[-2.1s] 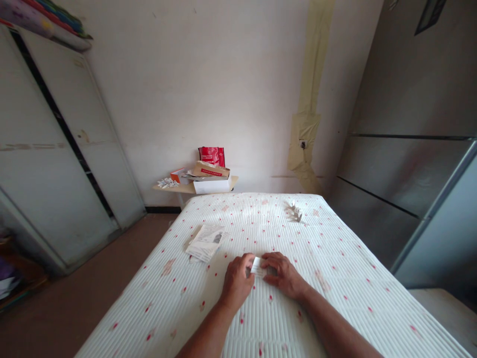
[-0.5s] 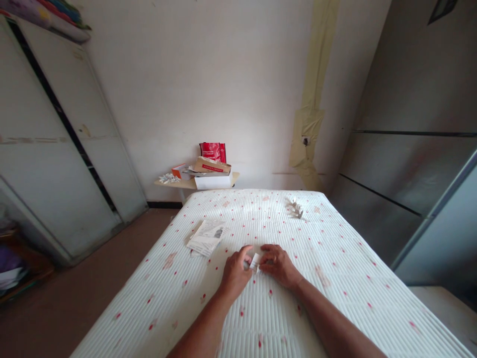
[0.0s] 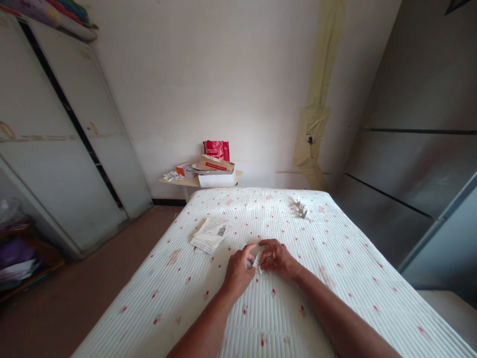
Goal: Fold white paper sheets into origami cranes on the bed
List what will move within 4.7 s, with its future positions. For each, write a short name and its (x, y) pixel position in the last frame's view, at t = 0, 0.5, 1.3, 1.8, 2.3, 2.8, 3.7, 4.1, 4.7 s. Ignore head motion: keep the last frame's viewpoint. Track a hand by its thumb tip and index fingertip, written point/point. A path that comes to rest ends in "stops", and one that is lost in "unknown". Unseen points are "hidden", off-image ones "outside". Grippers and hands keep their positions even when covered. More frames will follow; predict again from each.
small folded white paper: (256, 259) (256, 260) (257, 260) (259, 260) (259, 261) (263, 261) (262, 265) (259, 267) (259, 269)
left hand: (249, 268)/(255, 247) (249, 269)/(256, 256) (252, 275)/(266, 271) (253, 275)/(265, 270) (253, 275)/(265, 270) (262, 274)/(262, 273) (262, 275)/(260, 270) (256, 274)/(257, 270) (252, 275)/(258, 270)
right hand: (262, 268)/(261, 266) (262, 267)/(261, 266) (262, 266)/(262, 265) (267, 260)/(265, 260) (268, 265)/(265, 261) (269, 254)/(259, 247) (271, 258)/(261, 255) (271, 264)/(263, 268) (268, 274)/(262, 273)

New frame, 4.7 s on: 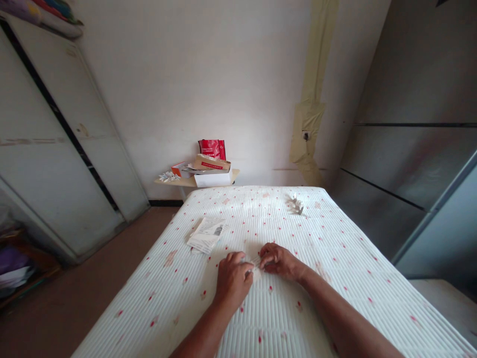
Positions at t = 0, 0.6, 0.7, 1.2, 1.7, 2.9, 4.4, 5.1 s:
left hand: (249, 274)/(255, 268) (249, 276)/(256, 276) (250, 275)/(256, 276) (249, 275)/(255, 279) (248, 277)/(256, 283) (254, 285)/(261, 285) (252, 285)/(261, 282) (252, 285)/(261, 281)

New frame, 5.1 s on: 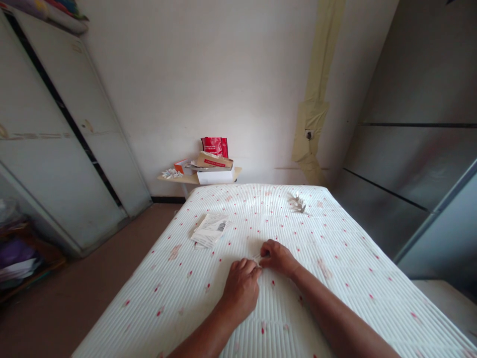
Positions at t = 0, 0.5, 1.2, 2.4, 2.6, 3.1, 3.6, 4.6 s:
small folded white paper: (258, 263) (258, 263) (259, 262) (257, 261) (258, 259) (256, 251) (256, 250) (247, 270)
left hand: (255, 279)/(264, 276) (254, 279)/(262, 280) (254, 279)/(263, 278) (252, 268)/(252, 267) (252, 264)/(253, 259) (252, 251)/(250, 254) (251, 254)/(248, 257) (242, 274)/(247, 273)
right hand: (265, 262)/(264, 258) (266, 259)/(264, 258) (269, 261)/(261, 253) (266, 261)/(260, 255) (266, 261)/(262, 256) (261, 253)/(263, 251) (261, 251)/(263, 255) (251, 268)/(253, 273)

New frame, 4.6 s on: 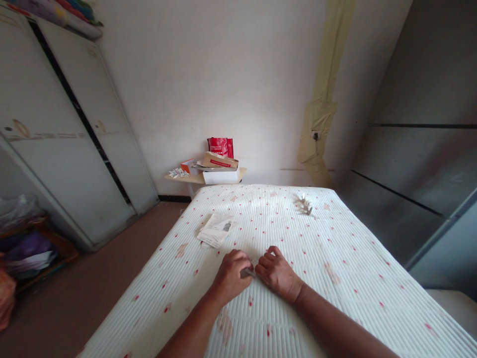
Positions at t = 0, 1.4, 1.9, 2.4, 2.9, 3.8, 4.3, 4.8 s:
left hand: (247, 274)/(252, 273) (246, 280)/(251, 285) (248, 286)/(260, 281) (247, 287)/(258, 284) (245, 287)/(258, 283) (247, 286)/(256, 287) (248, 275)/(253, 279) (257, 290)/(256, 278)
right hand: (256, 269)/(258, 274) (264, 270)/(261, 274) (262, 271)/(261, 273) (262, 271)/(262, 272) (266, 270)/(263, 272) (268, 270)/(263, 262) (266, 265)/(251, 267) (269, 274)/(258, 276)

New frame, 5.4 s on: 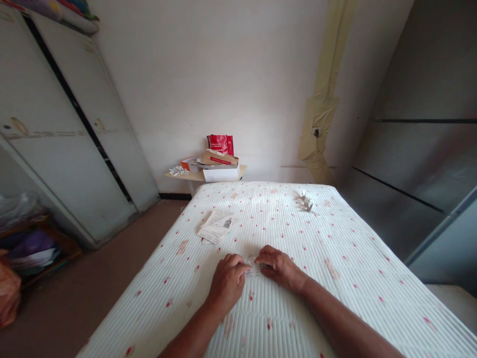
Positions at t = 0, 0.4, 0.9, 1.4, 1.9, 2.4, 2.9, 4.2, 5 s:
left hand: (241, 272)/(253, 269) (241, 271)/(252, 270) (239, 272)/(251, 274) (239, 273)/(251, 276) (244, 273)/(250, 280) (244, 276)/(249, 281) (244, 276)/(250, 281) (248, 266)/(247, 268) (240, 274)/(242, 274)
right hand: (265, 269)/(253, 266) (260, 269)/(255, 271) (261, 264)/(258, 267) (261, 262)/(258, 265) (260, 260)/(258, 264) (261, 262)/(259, 264) stops

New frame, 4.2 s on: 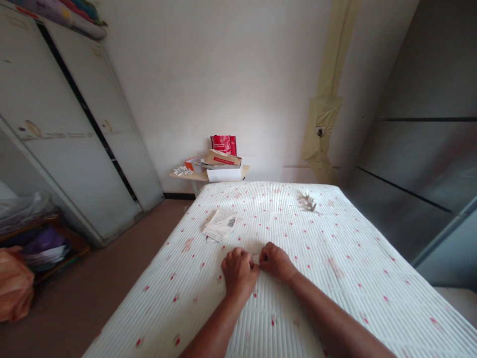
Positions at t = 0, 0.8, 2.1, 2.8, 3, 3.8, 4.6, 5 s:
left hand: (252, 265)/(251, 267) (244, 272)/(246, 272) (242, 270)/(248, 261) (250, 264)/(252, 263) (253, 262)/(253, 263) (251, 253)/(252, 252) (250, 260)/(257, 259) (256, 258)/(256, 265)
right hand: (264, 263)/(262, 265) (265, 263)/(262, 264) (265, 265)/(260, 251) (263, 263)/(260, 259) (263, 259)/(262, 258) stops

